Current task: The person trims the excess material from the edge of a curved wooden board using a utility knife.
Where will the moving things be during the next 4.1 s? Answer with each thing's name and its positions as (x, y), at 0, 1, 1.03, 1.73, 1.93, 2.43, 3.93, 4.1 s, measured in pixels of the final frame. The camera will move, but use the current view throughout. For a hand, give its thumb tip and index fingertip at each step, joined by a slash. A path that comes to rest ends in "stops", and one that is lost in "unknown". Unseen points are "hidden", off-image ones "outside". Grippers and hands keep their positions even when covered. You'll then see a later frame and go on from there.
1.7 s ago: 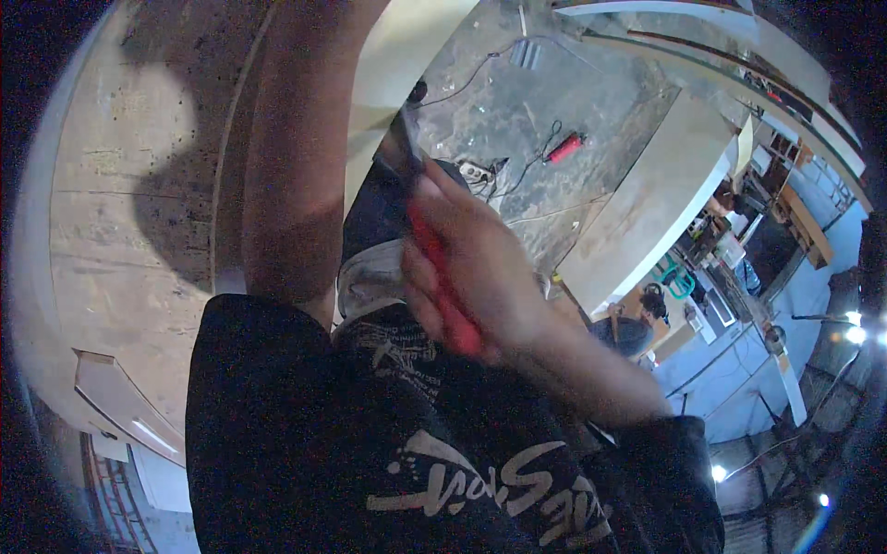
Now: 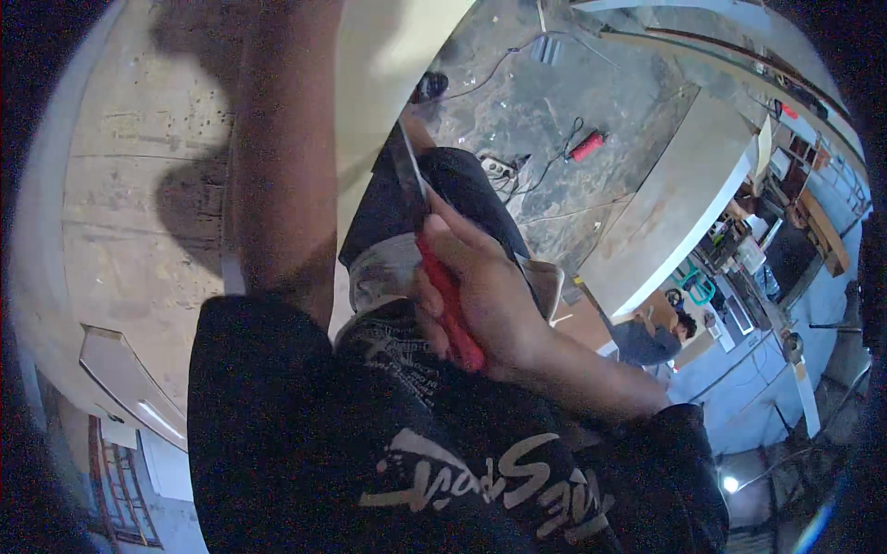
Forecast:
red-handled metal file: (425, 238) (403, 264) (392, 254) (375, 252) (391, 269) (403, 299) (405, 325) (388, 263)
long cream laminated wooden board: (371, 97) (346, 148) (348, 148) (346, 171) (334, 190) (332, 186) (321, 205) (326, 197)
right hand: (435, 213)/(410, 188) (399, 226)/(372, 217) (395, 226)/(370, 214) (370, 221)/(356, 201) (399, 249)/(370, 238) (413, 285)/(389, 255) (415, 321)/(403, 274) (393, 248)/(388, 211)

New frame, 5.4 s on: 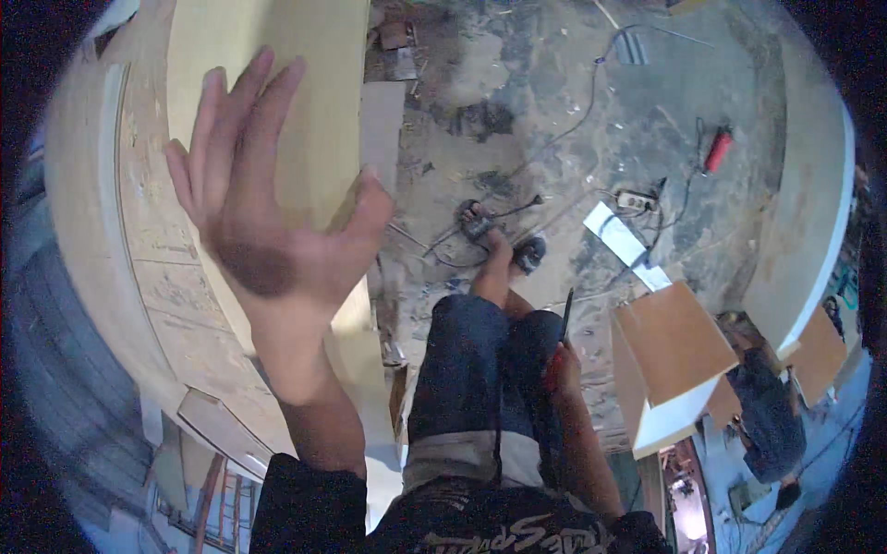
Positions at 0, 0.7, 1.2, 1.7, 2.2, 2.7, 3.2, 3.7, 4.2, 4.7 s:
red-handled metal file: (561, 346) (534, 330) (555, 349) (463, 449) (431, 371) (413, 335) (409, 393) (425, 470) (431, 468) (426, 425)
long cream laminated wooden board: (312, 138) (312, 140) (310, 283) (335, 302) (347, 312) (353, 333) (328, 349) (330, 376) (343, 381) (347, 377)
left hand: (355, 169)/(305, 61) (332, 143)/(344, 106) (288, 252)/(203, 219) (296, 244)/(231, 216) (305, 247)/(236, 210) (301, 246)/(239, 210) (284, 269)/(227, 238) (275, 271)/(220, 234) (283, 272)/(226, 233) (283, 255)/(231, 231)
right hand: (557, 339)/(558, 330) (527, 333)/(523, 323) (557, 359)/(552, 332) (473, 473)/(464, 401) (437, 372)/(420, 350) (396, 335)/(394, 293) (398, 393)/(406, 339) (408, 466)/(423, 407) (432, 477)/(440, 420) (427, 428)/(426, 385)

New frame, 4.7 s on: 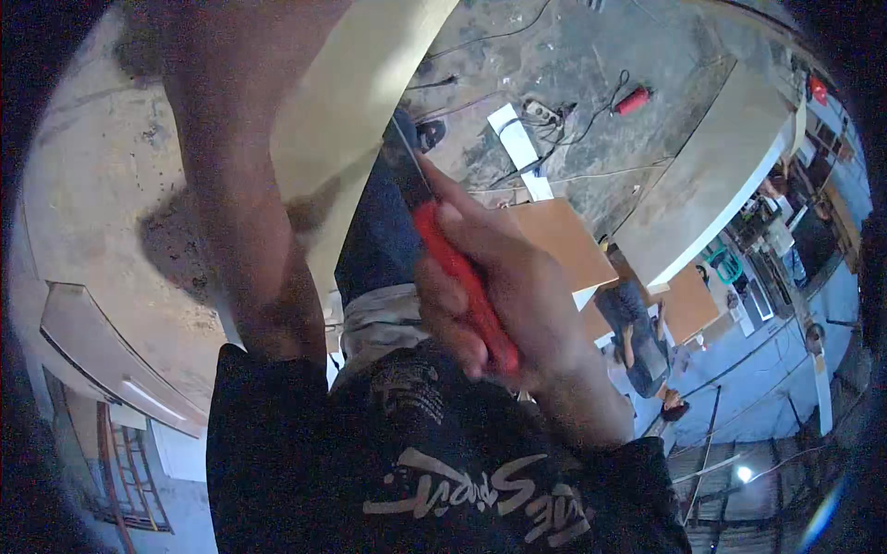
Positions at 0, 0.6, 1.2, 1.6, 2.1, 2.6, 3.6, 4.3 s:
red-handled metal file: (427, 216) (453, 254) (437, 325) (404, 271) (399, 319) (389, 311) (375, 333) (355, 286)
long cream laminated wooden board: (333, 125) (335, 133) (324, 167) (308, 204) (309, 226) (318, 218) (322, 237) hidden
right hand: (454, 200)/(415, 171) (487, 241)/(437, 193) (467, 335)/(434, 258) (419, 270)/(398, 209) (409, 321)/(386, 256) (390, 310)/(382, 251) (379, 347)/(377, 288) (355, 288)/(354, 246)

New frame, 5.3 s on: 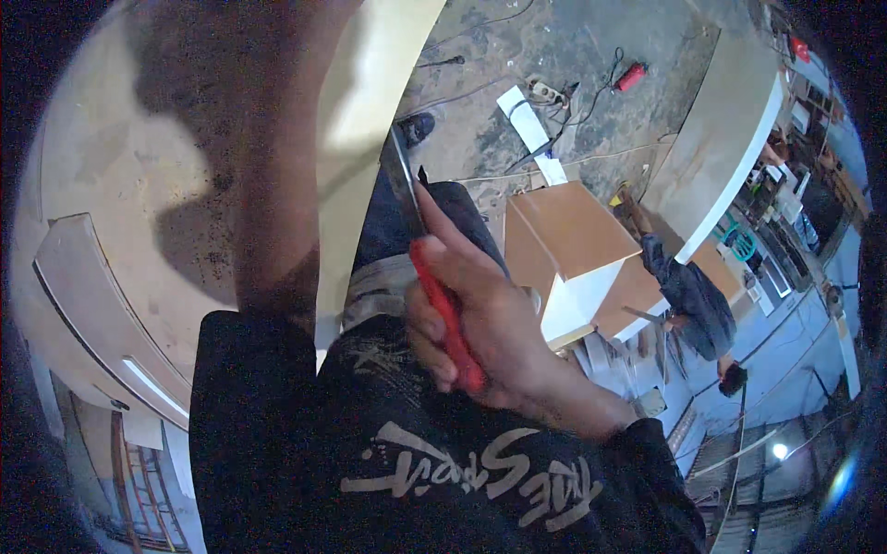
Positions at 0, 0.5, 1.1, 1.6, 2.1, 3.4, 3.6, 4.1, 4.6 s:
red-handled metal file: (420, 249) (458, 195) (501, 240) (515, 176) (513, 227) (520, 276) (512, 283) (473, 294) (470, 321)
long cream laminated wooden board: (353, 125) (333, 127) (375, 136) (328, 174) (308, 272) (293, 332) (292, 316) (299, 322) (299, 259)
left hand: outside outside (377, 126)/(437, 43) (352, 125)/(410, 41) (366, 107)/(416, 19) (284, 324)/(246, 320) (285, 324)/(248, 317) (308, 322)/(279, 315) (343, 195)/(322, 151)
right hand: (426, 219)/(407, 186) (467, 191)/(457, 191) (498, 235)/(492, 234) (510, 180)/(508, 169) (507, 221)/(502, 219) (516, 262)/(515, 266) (502, 266)/(499, 268) (473, 298)/(471, 285) (473, 320)/(465, 318)

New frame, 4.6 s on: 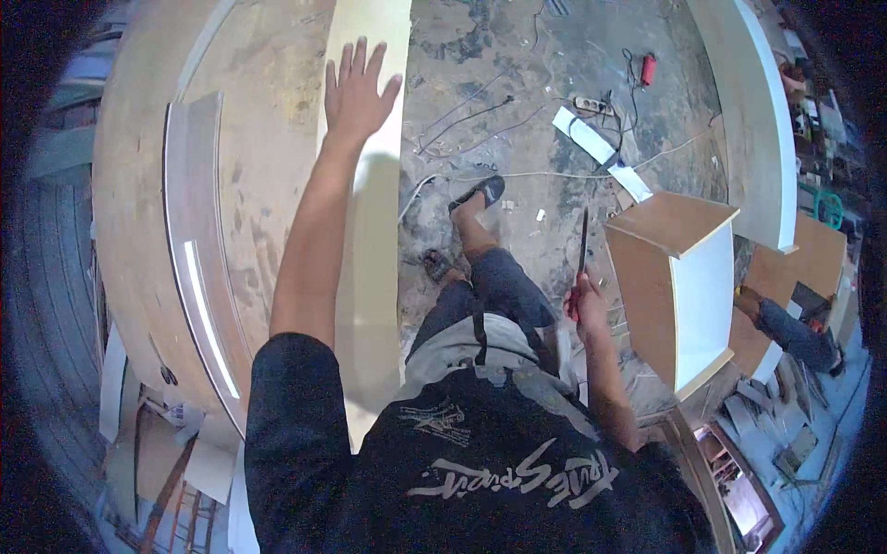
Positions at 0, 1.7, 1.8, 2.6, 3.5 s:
red-handled metal file: (579, 277) (419, 47) (425, 53) (431, 43) (441, 56)
long cream laminated wooden board: (371, 152) (398, 47) (400, 49) (393, 69) (399, 89)
left hand: (399, 77)/(380, 42) outside outside outside outside
right hand: (581, 271)/(573, 277) (429, 35)/(423, 50) (424, 51)/(417, 61) (427, 25)/(433, 49) (439, 38)/(433, 54)

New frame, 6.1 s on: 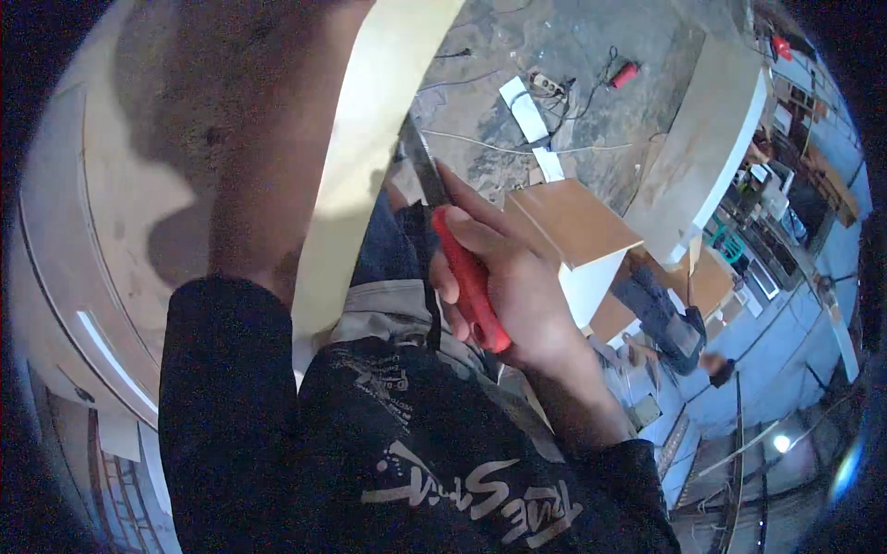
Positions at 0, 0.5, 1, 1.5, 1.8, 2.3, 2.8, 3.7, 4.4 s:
red-handled metal file: (442, 216) (430, 184) (402, 193) (409, 212) (412, 217) (386, 216) (436, 309) (403, 250) (412, 269)
long cream laminated wooden board: (360, 138) (353, 144) (372, 122) (353, 158) (351, 169) (354, 140) (340, 197) (336, 214) (344, 218)
right hand: (454, 212)/(434, 182) (435, 175)/(427, 144) (403, 175)/(379, 173) (412, 215)/(410, 183) (413, 216)/(412, 179) (386, 198)/(375, 204) (446, 319)/(435, 268) (398, 250)/(392, 213) (411, 278)/(409, 234)

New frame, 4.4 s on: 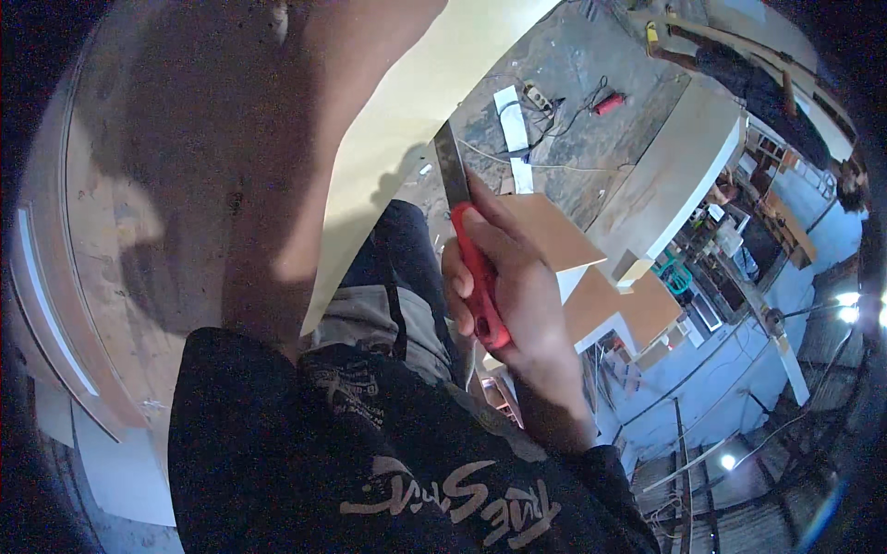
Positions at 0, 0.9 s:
red-handled metal file: (462, 211) (492, 208)
right hand: (473, 214)/(453, 175) (506, 210)/(486, 166)

